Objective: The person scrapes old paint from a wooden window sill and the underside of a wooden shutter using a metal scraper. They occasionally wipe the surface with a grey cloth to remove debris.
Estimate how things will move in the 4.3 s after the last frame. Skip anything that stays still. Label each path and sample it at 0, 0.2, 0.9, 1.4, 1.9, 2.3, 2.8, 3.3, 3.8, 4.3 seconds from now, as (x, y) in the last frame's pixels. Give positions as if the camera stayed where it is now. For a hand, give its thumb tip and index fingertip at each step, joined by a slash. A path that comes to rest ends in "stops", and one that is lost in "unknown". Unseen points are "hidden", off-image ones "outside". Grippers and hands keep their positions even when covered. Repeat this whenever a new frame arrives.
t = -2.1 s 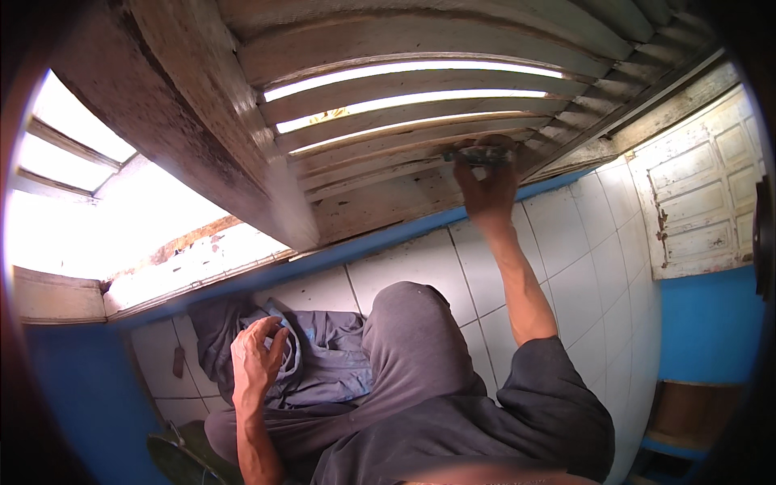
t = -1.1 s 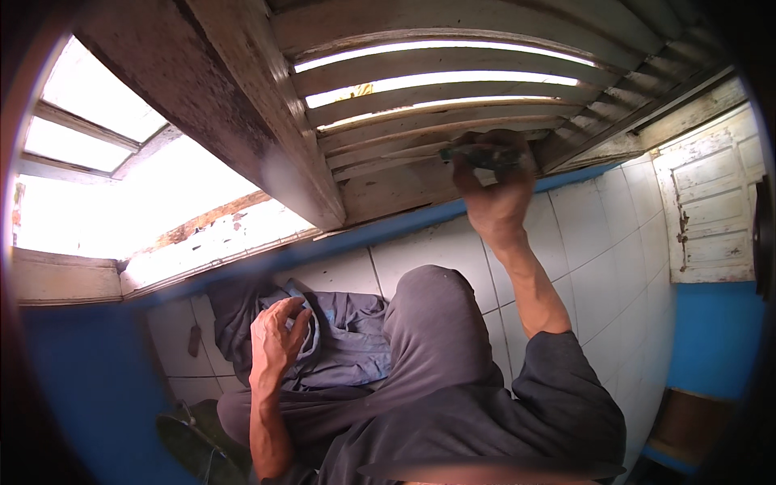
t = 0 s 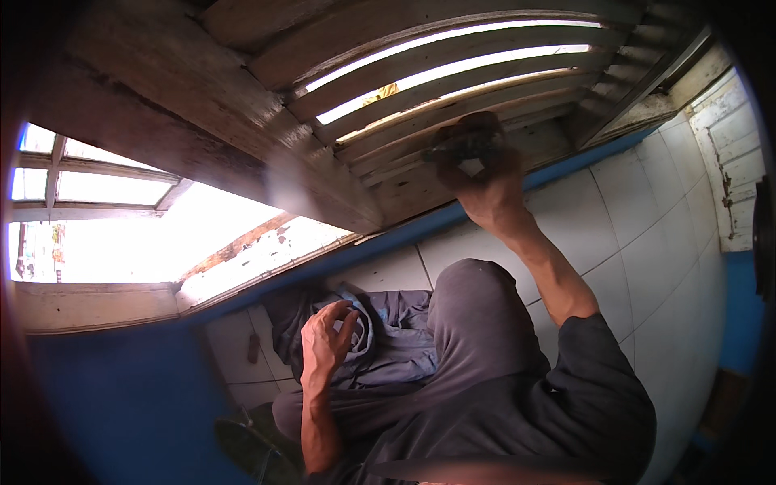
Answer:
green-handled metal scraper: (458, 148) (447, 150) (415, 165) (400, 175) (399, 196) (419, 200) (410, 205) (392, 186) (524, 153) (520, 132)
right hand: (441, 156)/(440, 145) (431, 164)/(431, 149) (399, 181)/(403, 159) (389, 192)/(388, 170) (394, 204)/(383, 177) (411, 202)/(405, 178) (402, 204)/(396, 179) (405, 196)/(391, 171) (501, 158)/(506, 133) (511, 140)/(516, 118)

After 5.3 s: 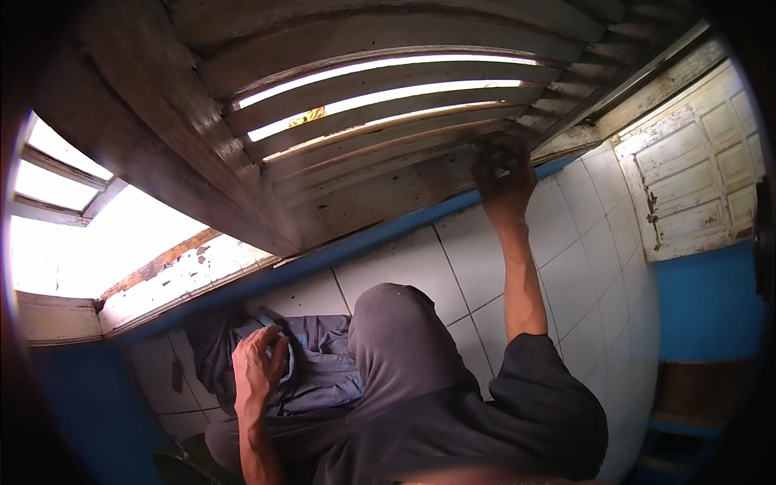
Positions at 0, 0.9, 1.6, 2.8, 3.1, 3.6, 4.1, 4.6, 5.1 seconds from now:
green-handled metal scraper: (495, 155) (520, 145) (522, 152) (505, 148) (496, 148) (505, 146) (513, 153) (512, 148) (505, 149)
right hand: (475, 156)/(489, 143) (503, 147)/(519, 135) (515, 155)/(527, 144) (497, 155)/(509, 138) (489, 155)/(501, 143) (496, 155)/(509, 142) (505, 158)/(514, 143) (508, 160)/(517, 144) (498, 159)/(511, 147)

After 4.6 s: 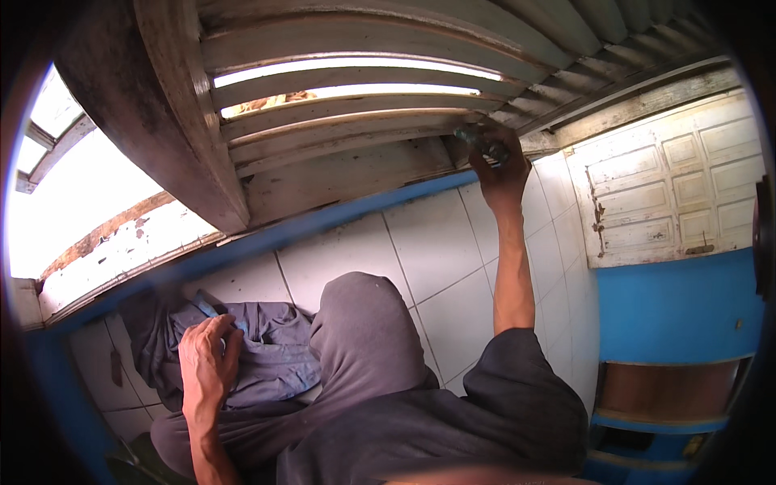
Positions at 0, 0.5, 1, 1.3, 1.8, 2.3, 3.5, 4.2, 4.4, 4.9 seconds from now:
green-handled metal scraper: (479, 142) (472, 141) (482, 139) (495, 147) (462, 137) (499, 150) (518, 139) (502, 124) (510, 124) (508, 121)
right hand: (474, 152)/(485, 138) (464, 151)/(479, 141) (473, 146)/(487, 133) (483, 153)/(497, 137) (454, 145)/(467, 130) (493, 157)/(506, 141) (515, 146)/(526, 133) (505, 134)/(515, 120) (512, 131)/(521, 116) (508, 127)/(519, 113)

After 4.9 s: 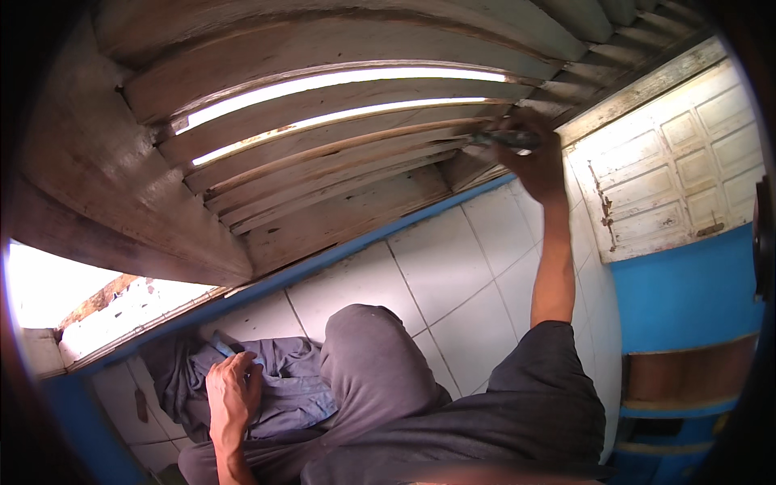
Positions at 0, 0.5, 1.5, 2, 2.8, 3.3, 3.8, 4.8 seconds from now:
right hand: (495, 146)/(505, 129) (499, 165)/(503, 147) (502, 152)/(505, 132) (490, 145)/(494, 126) (495, 151)/(501, 133) (492, 154)/(494, 136) (494, 157)/(492, 135) (484, 147)/(483, 125)

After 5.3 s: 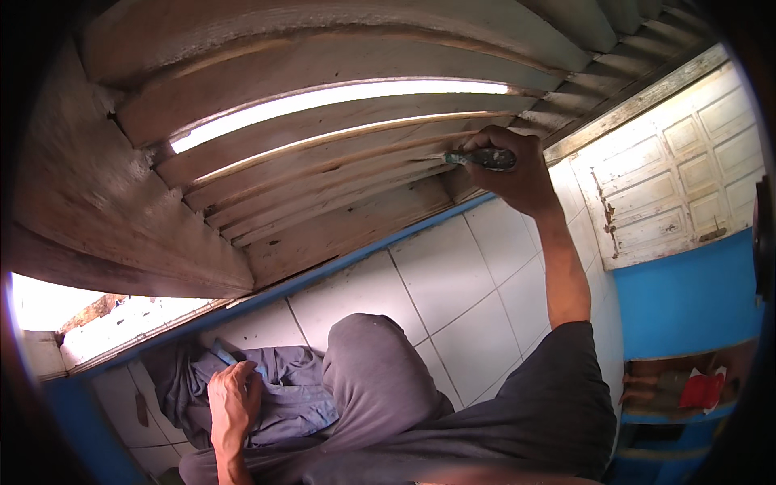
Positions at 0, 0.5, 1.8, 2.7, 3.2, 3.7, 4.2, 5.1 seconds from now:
green-handled metal scraper: (470, 158) (456, 161) (387, 179) (357, 192) (319, 220) (286, 241) (283, 244) (308, 234)
right hand: (479, 170)/(475, 147) (465, 173)/(461, 152) (400, 194)/(394, 172) (355, 205)/(347, 179) (308, 226)/(307, 220) (269, 257)/(272, 236) (268, 264)/(266, 225) (304, 235)/(307, 213)

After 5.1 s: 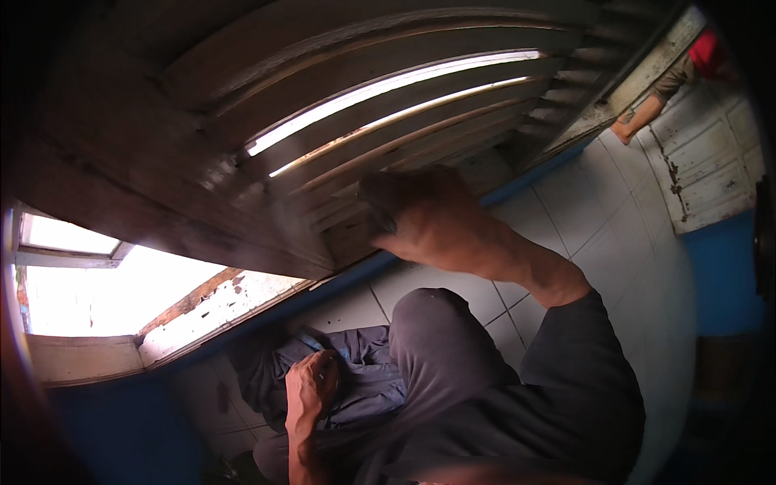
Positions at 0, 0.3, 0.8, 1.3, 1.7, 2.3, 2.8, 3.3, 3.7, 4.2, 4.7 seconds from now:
green-handled metal scraper: (378, 212) (468, 158) (532, 124) (542, 118) (542, 125) (617, 98) (540, 93) (548, 104) (559, 111) (564, 99) (636, 99)
right hand: (375, 214)/(375, 194) (465, 172)/(463, 157) (538, 131)/(537, 116) (549, 128)/(544, 112) (546, 135)/(539, 113) (611, 101)/(606, 84) (546, 105)/(536, 77) (555, 116)/(550, 99) (565, 119)/(560, 93) (559, 109)/(561, 97) (638, 107)/(635, 85)

